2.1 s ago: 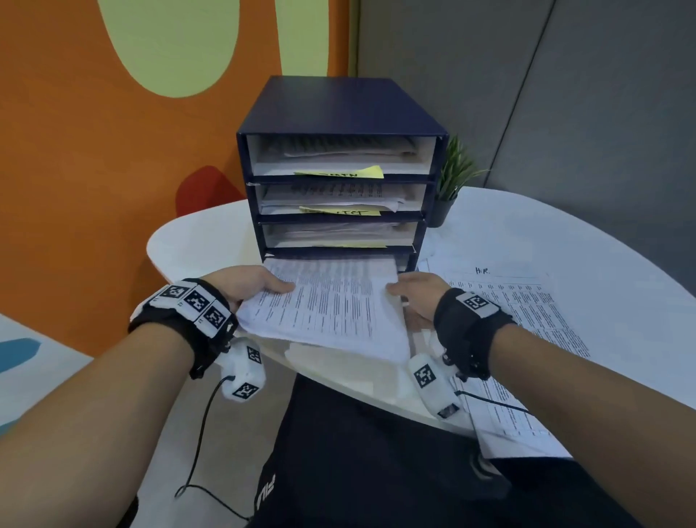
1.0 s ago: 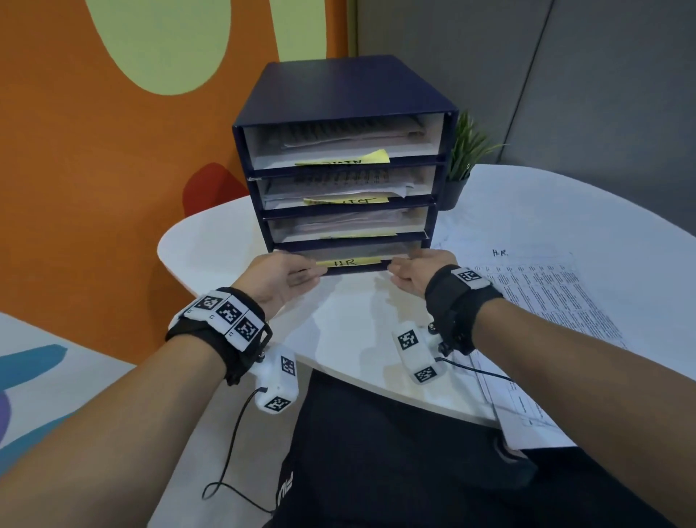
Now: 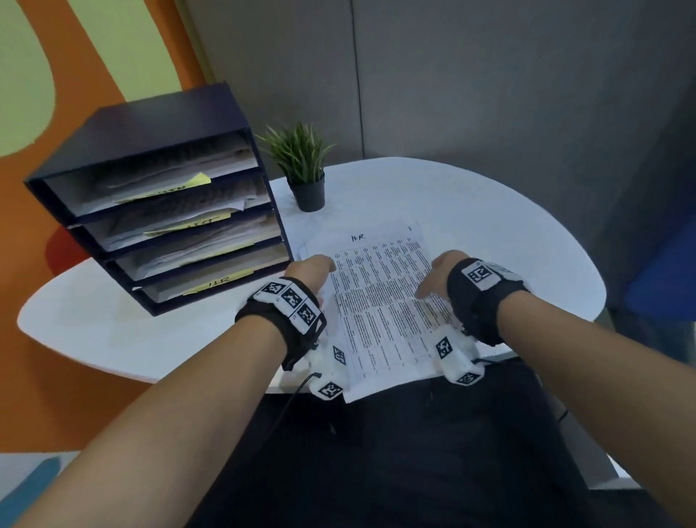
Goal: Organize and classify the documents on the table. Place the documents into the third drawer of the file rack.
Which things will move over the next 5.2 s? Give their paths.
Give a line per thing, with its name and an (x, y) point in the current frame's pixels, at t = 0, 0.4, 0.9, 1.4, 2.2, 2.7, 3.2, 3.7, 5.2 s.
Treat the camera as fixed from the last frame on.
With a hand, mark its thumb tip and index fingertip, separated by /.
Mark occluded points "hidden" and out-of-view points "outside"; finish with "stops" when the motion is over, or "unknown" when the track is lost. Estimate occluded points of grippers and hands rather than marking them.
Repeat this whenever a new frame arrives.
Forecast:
printed table document marked HR: (384, 307) (388, 303) (390, 279) (345, 310) (219, 369) (210, 339) (189, 301) (186, 285) hidden
printed table sheets with corner logo: hidden hidden hidden hidden (357, 271) (357, 271) (357, 271) (357, 271) (369, 289)
left hand: (331, 267)/(313, 272) (334, 271)/(327, 272) (343, 285)/(343, 282) (296, 311)/(305, 312) (176, 350)/(185, 362) (165, 324)/(181, 329) (163, 296)/(161, 299) (164, 299)/(174, 303) (329, 277)/(310, 276)
right hand: (417, 295)/(435, 279) (427, 279)/(443, 260) (439, 246)/(440, 260) (390, 268)/(385, 259) (278, 310)/(279, 273) (276, 287)/(275, 259) (253, 296)/(272, 293) (257, 278)/(257, 283) (417, 284)/(432, 276)

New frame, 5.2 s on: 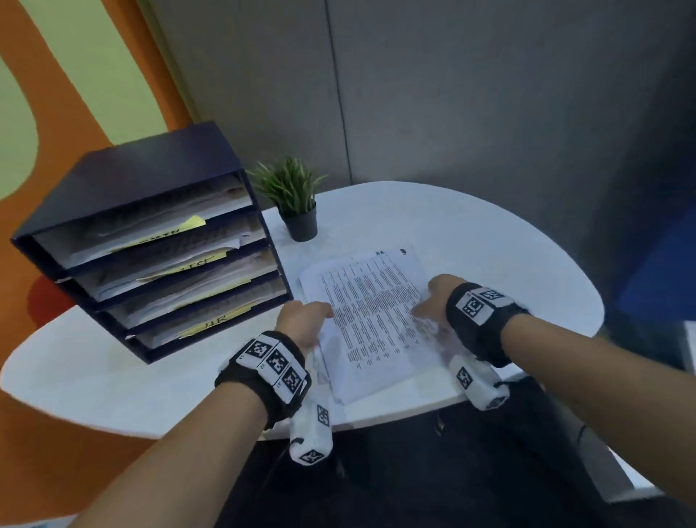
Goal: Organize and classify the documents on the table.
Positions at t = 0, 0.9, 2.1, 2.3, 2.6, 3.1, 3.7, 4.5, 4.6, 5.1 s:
printed table sheets with corner logo: (372, 319) (363, 285) (327, 347) (324, 354) (316, 363) (267, 376) (243, 373) (251, 354) stops
left hand: (331, 310)/(311, 308) (320, 322)/(306, 327) (246, 309)/(257, 307) (245, 307)/(260, 297) (235, 313)/(254, 317) (190, 374)/(204, 382) (158, 361)/(178, 364) (183, 371)/(196, 378) (173, 371)/(187, 375) (166, 361)/(180, 365)
right hand: (420, 310)/(433, 301) (420, 280)/(416, 265) (379, 320)/(389, 292) (355, 313)/(372, 279) (348, 310)/(345, 311) (318, 349)/(314, 340) (307, 320)/(301, 316) (301, 313)/(298, 317) (304, 310)/(291, 308) (313, 308)/(296, 307)

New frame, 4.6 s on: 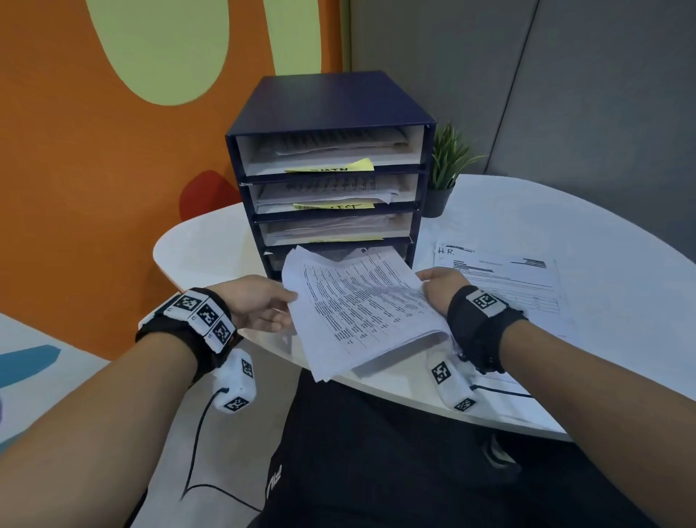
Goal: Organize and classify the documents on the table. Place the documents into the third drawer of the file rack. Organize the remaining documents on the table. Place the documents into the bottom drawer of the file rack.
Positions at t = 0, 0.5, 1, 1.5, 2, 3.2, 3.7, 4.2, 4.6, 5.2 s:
printed table sheets with corner logo: (362, 307) (366, 306) (349, 282) (336, 258) hidden hidden hidden hidden hidden hidden
stack of letterhead forms marked H.R.: (509, 305) (509, 305) (509, 305) (509, 305) (509, 305) (515, 333) (501, 333) (414, 334) (345, 302) (342, 273)
left hand: (297, 298)/(303, 305) (295, 286)/(304, 294) (305, 282)/(303, 294) (262, 237)/(252, 257) (310, 262)/(311, 267) (449, 294)/(434, 295) (442, 295)/(441, 301) (337, 313)/(353, 330) (279, 294)/(293, 313) (300, 277)/(301, 283)
right hand: (428, 286)/(411, 279) (436, 287)/(418, 280) (399, 273)/(404, 277) (392, 286)/(395, 267) (508, 289)/(507, 280) (546, 325)/(574, 333) (551, 315)/(560, 318) (477, 307)/(467, 307) (409, 270)/(403, 271) (380, 264)/(388, 264)

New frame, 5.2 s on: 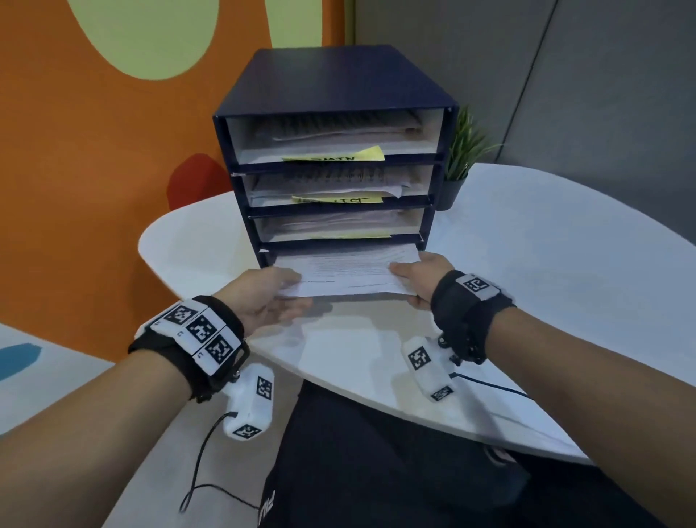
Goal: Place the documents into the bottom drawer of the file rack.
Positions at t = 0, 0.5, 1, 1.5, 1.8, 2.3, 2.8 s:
stack of letterhead forms marked H.R.: (346, 273) (346, 253) (338, 257) (338, 257) (338, 257) hidden hidden
left hand: (299, 278)/(300, 283) (302, 249)/(302, 254) (333, 273)/(329, 266) (390, 391)/(393, 376) (454, 363)/(439, 333) (528, 207)/(499, 223) outside
right hand: (388, 264)/(396, 263) (395, 258)/(392, 260) (411, 293)/(407, 280) (539, 375)/(529, 360) (574, 379)/(573, 348) (597, 235)/(608, 236) outside

